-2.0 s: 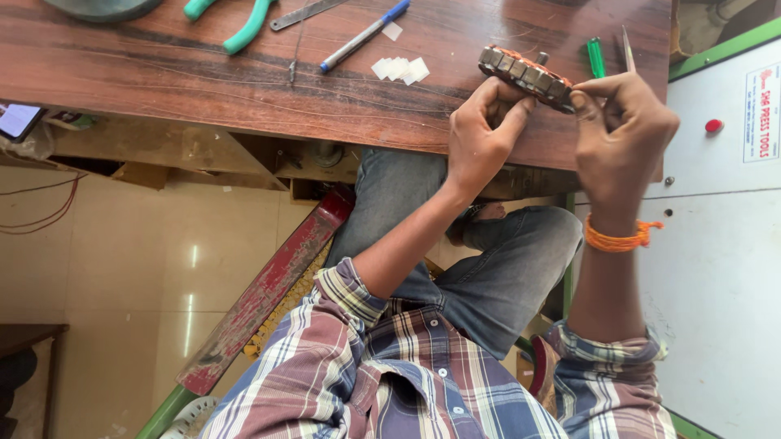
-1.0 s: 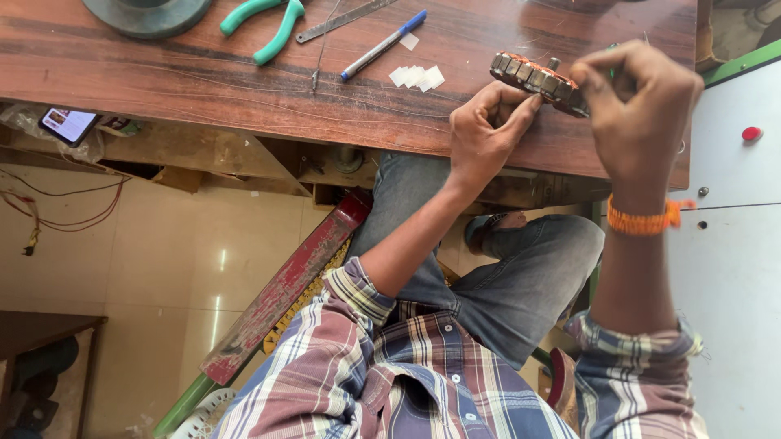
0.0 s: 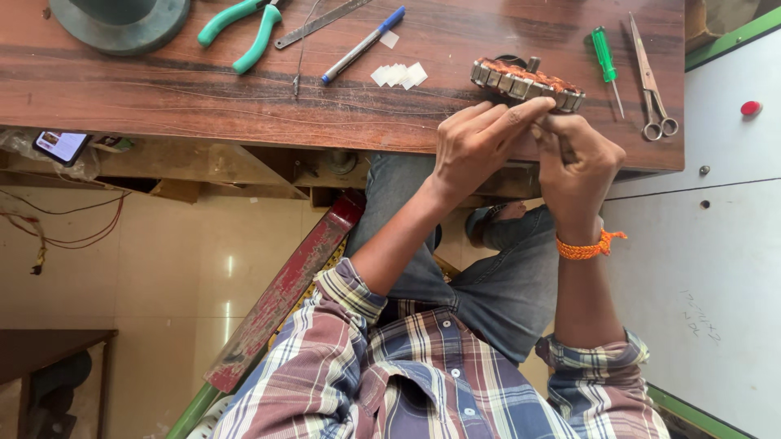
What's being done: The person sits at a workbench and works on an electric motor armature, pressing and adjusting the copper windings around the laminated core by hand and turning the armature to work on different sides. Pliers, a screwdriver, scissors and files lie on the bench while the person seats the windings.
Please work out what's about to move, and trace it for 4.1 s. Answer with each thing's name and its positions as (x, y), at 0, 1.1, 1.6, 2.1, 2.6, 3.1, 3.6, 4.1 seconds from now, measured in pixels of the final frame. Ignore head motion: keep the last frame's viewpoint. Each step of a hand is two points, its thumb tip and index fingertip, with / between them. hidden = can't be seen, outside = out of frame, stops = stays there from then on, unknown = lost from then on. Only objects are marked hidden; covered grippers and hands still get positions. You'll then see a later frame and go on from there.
motor armature with copper windings: (527, 84) (528, 73) (520, 69) (528, 72) (528, 72) (519, 71) (529, 74) (528, 73)
left hand: (528, 121)/(544, 96) (518, 116)/(546, 88) (518, 98)/(515, 93) (527, 101)/(526, 99) (530, 111)/(542, 91) (518, 93)/(513, 92) (527, 96)/(520, 99) (529, 122)/(534, 102)
right hand: (540, 123)/(547, 121) (537, 121)/(536, 114) (548, 91)/(555, 86) (580, 58)/(590, 59) (536, 116)/(544, 118) (560, 57)/(563, 59) (576, 86)/(587, 86) (538, 121)/(545, 123)

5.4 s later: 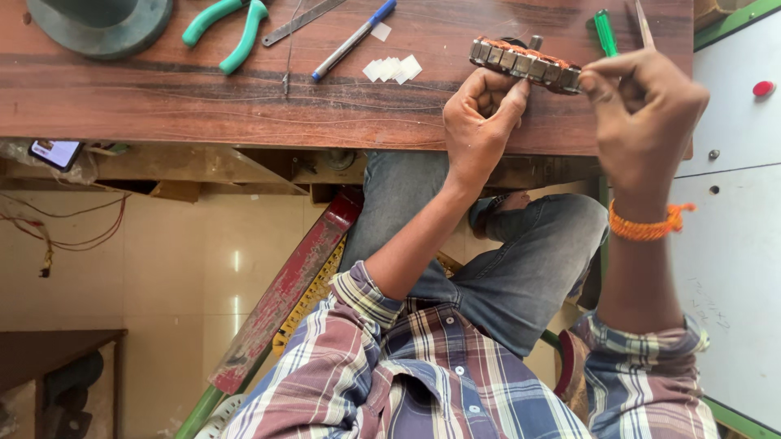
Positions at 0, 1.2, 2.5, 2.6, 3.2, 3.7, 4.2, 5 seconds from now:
motor armature with copper windings: (527, 66) (529, 51) (520, 53) (519, 49) (531, 44) (529, 32) (518, 31) (532, 37)
left hand: (523, 84)/(517, 93) (534, 125)/(554, 66) (502, 69)/outside (495, 61)/outside (511, 50)/outside (508, 86)/(527, 70) (511, 50)/(512, 49) (536, 52)/outside
right hand: (585, 70)/(595, 69) (554, 82)/(557, 88) (533, 102)/(529, 93) (538, 99)/(535, 93) (539, 107)/(530, 92) (555, 99)/(544, 84) (548, 4)/outside (566, 54)/(572, 52)

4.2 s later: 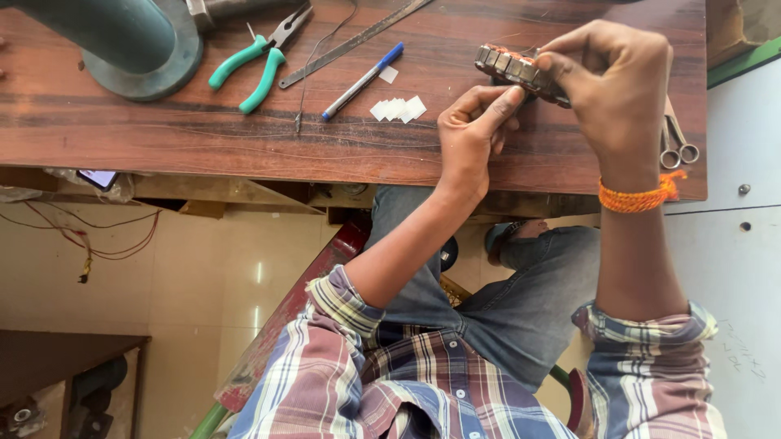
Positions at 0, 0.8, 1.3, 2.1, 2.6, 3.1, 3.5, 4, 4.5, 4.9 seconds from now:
motor armature with copper windings: (525, 74) (536, 82) (546, 81) (525, 70) (552, 84) (541, 83) (547, 87) (550, 83) (532, 69) (532, 69)
left hand: (515, 95)/(516, 93) (537, 99)/(555, 20) (515, 110)/(557, 84) (521, 91)/(517, 99) (542, 114)/(567, 73) (536, 97)/(572, 42) (520, 94)/(569, 62) (523, 101)/(550, 63) (472, 163)/(485, 153) (447, 254)/(451, 247)
right hand: (548, 55)/(548, 48) (567, 101)/(573, 101) (546, 114)/(546, 111) (550, 39)/(548, 41) (594, 76)/(601, 78) (544, 113)/(546, 111) (521, 125)/(527, 128) (503, 141)/(508, 136) (549, 113)/(535, 128) (546, 105)/(531, 122)

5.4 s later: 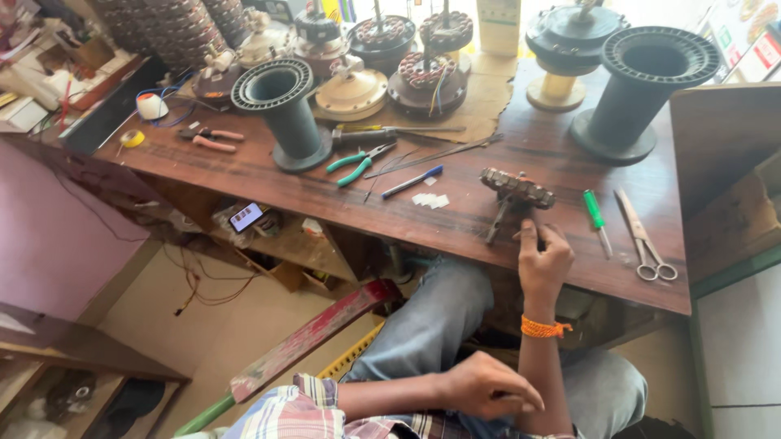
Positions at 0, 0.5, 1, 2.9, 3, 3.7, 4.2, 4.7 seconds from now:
left hand: (526, 409)/(535, 407) (540, 403)/(546, 405) (554, 435)/(563, 437) unknown
right hand: (527, 218)/(523, 230) (519, 231)/(518, 242) (564, 253)/(562, 264) (519, 361)/(518, 349) (551, 368)/(548, 355) (571, 348)/(567, 338) (587, 329)/(584, 328) (569, 322)/(567, 323)

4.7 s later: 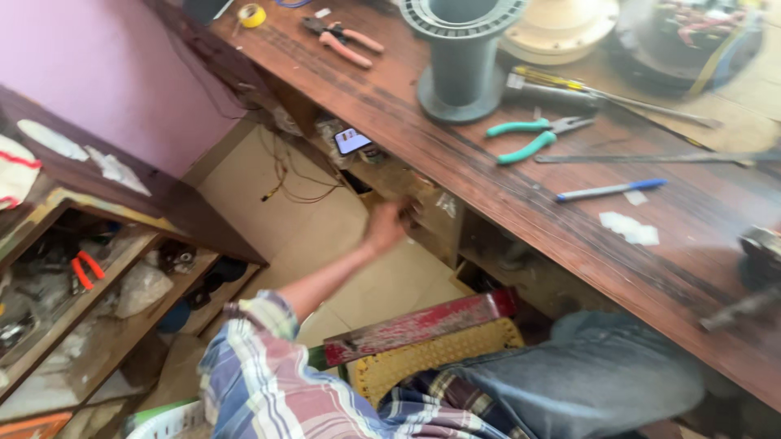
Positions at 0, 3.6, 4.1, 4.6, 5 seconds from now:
motor armature with copper windings: (763, 262) (763, 262) (763, 262) (763, 262) outside
left hand: (415, 211)/(422, 195) (408, 166)/(408, 145) (588, 296)/(629, 298) (701, 300)/(756, 303) (747, 307)/(750, 296)
right hand: (708, 397)/(703, 395) (702, 395)/(700, 388) outside (714, 340)/(737, 330) outside

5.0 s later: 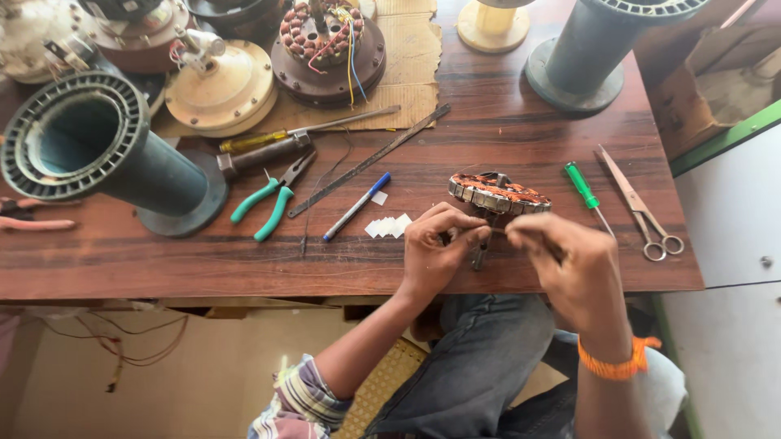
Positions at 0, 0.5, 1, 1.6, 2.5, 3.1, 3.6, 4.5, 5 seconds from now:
motor armature with copper windings: (499, 196) (502, 195) (504, 197) (518, 194) (505, 196) (502, 195) (512, 202) (497, 198) (500, 198)
left hand: (486, 232)/(482, 223) (489, 212)/(486, 213) (499, 224)/(491, 200) (517, 218)/(530, 172) (504, 229)/(504, 225) (499, 209)/(495, 216) (510, 222)/(522, 179) (493, 217)/(483, 220) (491, 213)/(480, 208)
right hand: (515, 233)/(519, 223) (500, 171)/(499, 165) (529, 157)/(538, 152) (565, 226)/(551, 205) (535, 259)/(530, 241) (520, 169)/(518, 165) (539, 224)/(544, 219) (532, 199)/(535, 193) (544, 174)/(546, 170)

